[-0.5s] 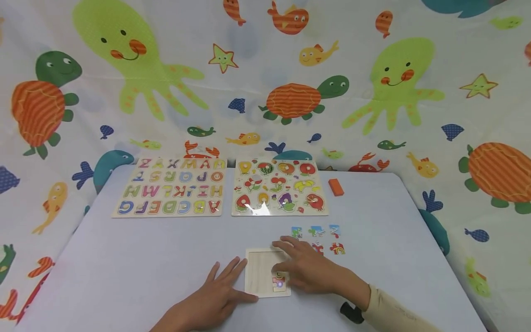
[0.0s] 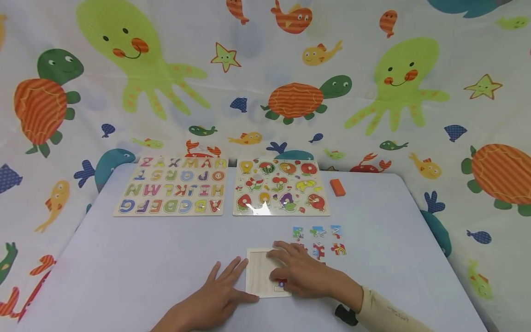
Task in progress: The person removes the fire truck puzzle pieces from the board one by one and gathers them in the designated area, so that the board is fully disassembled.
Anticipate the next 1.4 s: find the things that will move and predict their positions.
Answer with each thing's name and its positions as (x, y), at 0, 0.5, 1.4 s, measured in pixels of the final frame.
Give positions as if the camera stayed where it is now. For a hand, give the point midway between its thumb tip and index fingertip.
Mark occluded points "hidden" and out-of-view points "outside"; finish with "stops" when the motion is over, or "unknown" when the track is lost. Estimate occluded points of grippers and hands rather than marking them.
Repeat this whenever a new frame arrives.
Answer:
fire truck jigsaw puzzle piece: (280, 285) (280, 287) (343, 269)
right hand: (270, 287) (272, 290) (335, 268)

